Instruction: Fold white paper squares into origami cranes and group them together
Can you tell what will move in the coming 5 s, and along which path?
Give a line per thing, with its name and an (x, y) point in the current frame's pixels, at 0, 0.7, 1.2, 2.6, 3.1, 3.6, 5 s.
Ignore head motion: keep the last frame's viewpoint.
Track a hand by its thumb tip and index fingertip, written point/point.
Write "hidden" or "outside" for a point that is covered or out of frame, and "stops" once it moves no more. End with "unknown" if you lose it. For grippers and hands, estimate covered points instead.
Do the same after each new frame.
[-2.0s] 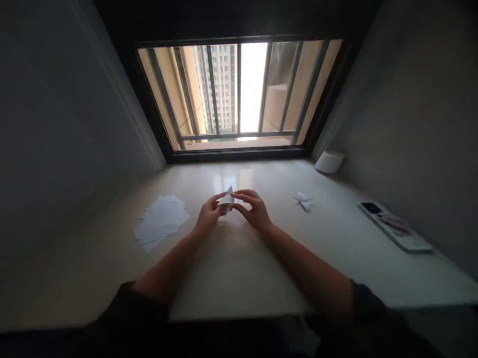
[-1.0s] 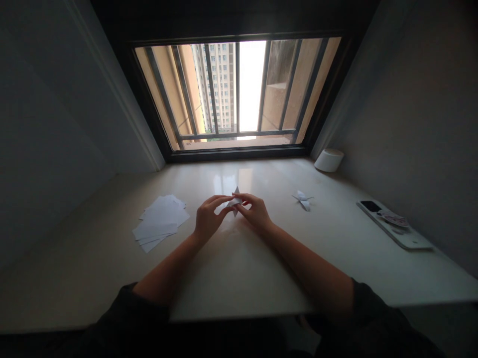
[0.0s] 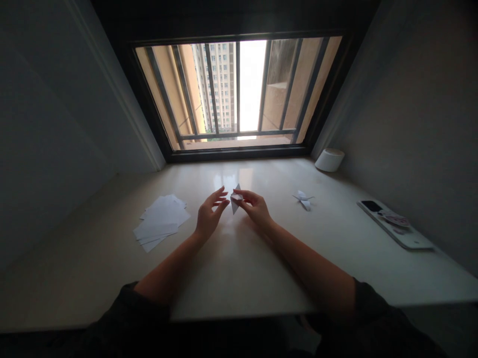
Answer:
left hand: (229, 201)/(225, 187) (234, 206)/(234, 199) (233, 207)/(233, 200) (228, 203)/(228, 202) (231, 204)/(232, 206) stops
right hand: (236, 200)/(234, 191) (236, 203)/(231, 197) (235, 205)/(227, 197) (236, 204)/(236, 200) (238, 199)/(238, 195) (235, 202)/(235, 199) (230, 208)/(230, 213)

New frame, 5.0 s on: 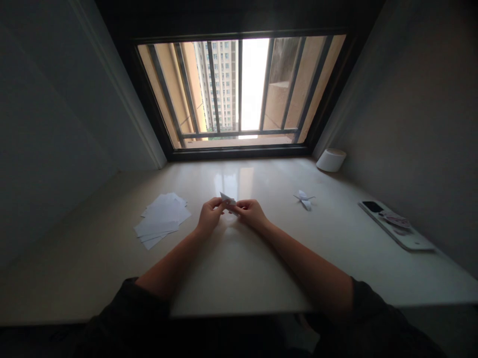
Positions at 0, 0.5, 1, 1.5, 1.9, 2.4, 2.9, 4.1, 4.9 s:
left hand: (230, 201)/(232, 201) (229, 200)/(231, 201) (199, 183)/(201, 182) (226, 195)/(231, 195) (227, 194)/(232, 195) (228, 193)/(233, 194) (229, 196)/(232, 202) (229, 198)/(227, 207) (232, 199)/(233, 189)
right hand: (230, 206)/(230, 212) (229, 208)/(228, 215) (228, 211)/(230, 219) (230, 208)/(232, 217) (227, 204)/(228, 209) (231, 201)/(230, 207) (231, 201)/(230, 206) (235, 198)/(236, 193) (235, 199)/(233, 192)

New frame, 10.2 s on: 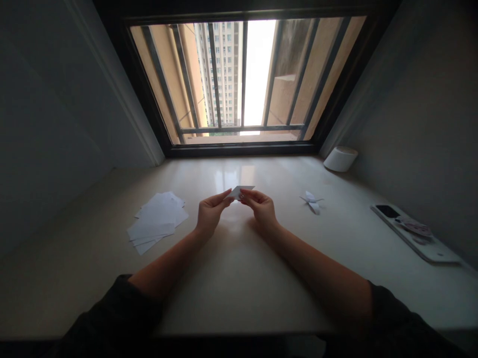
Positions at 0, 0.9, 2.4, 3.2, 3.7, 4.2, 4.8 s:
right hand: (242, 196)/(243, 191) (240, 198)/(241, 196) (246, 194)/(254, 193) (242, 197)/(241, 192) (241, 198)/(236, 194) stops

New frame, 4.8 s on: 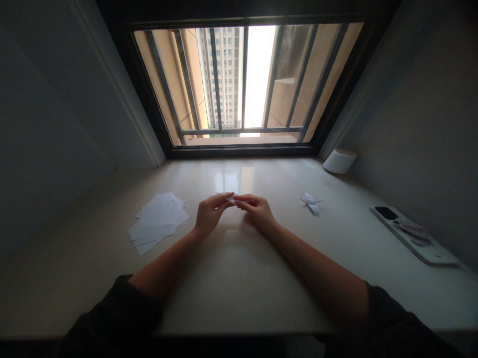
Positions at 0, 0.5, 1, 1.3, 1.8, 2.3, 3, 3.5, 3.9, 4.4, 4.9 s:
left hand: (234, 204)/(234, 194) (233, 202)/(235, 197) (231, 199)/(233, 196) (230, 199)/(232, 196) (230, 200)/(230, 198) (230, 200)/(229, 198) (229, 199)/(226, 197) (226, 197)/(223, 197) (227, 196)/(223, 198) (230, 200)/(216, 191) (230, 198)/(226, 191)
right hand: (238, 203)/(235, 198) (238, 201)/(236, 199) (238, 200)/(238, 197) (239, 200)/(238, 196) (240, 200)/(240, 194) (240, 201)/(239, 195) (240, 201)/(240, 195) (245, 193)/(240, 188) (241, 199)/(238, 192) (238, 201)/(236, 196) (238, 201)/(236, 197)

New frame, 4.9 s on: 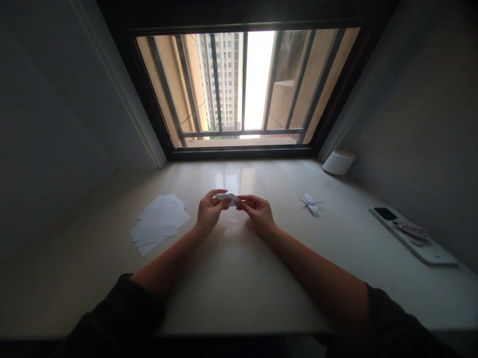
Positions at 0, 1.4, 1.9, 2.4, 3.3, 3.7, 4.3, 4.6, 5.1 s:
partly folded white origami paper: (229, 199) (231, 199) (232, 201) (234, 202) (234, 204) (238, 203) (239, 206) stops
right hand: (238, 202)/(237, 198) (242, 201)/(240, 197) (242, 202)/(240, 198) (242, 201)/(239, 196) (240, 205)/(238, 200) (246, 206)/(243, 202) (244, 209)/(241, 201) stops

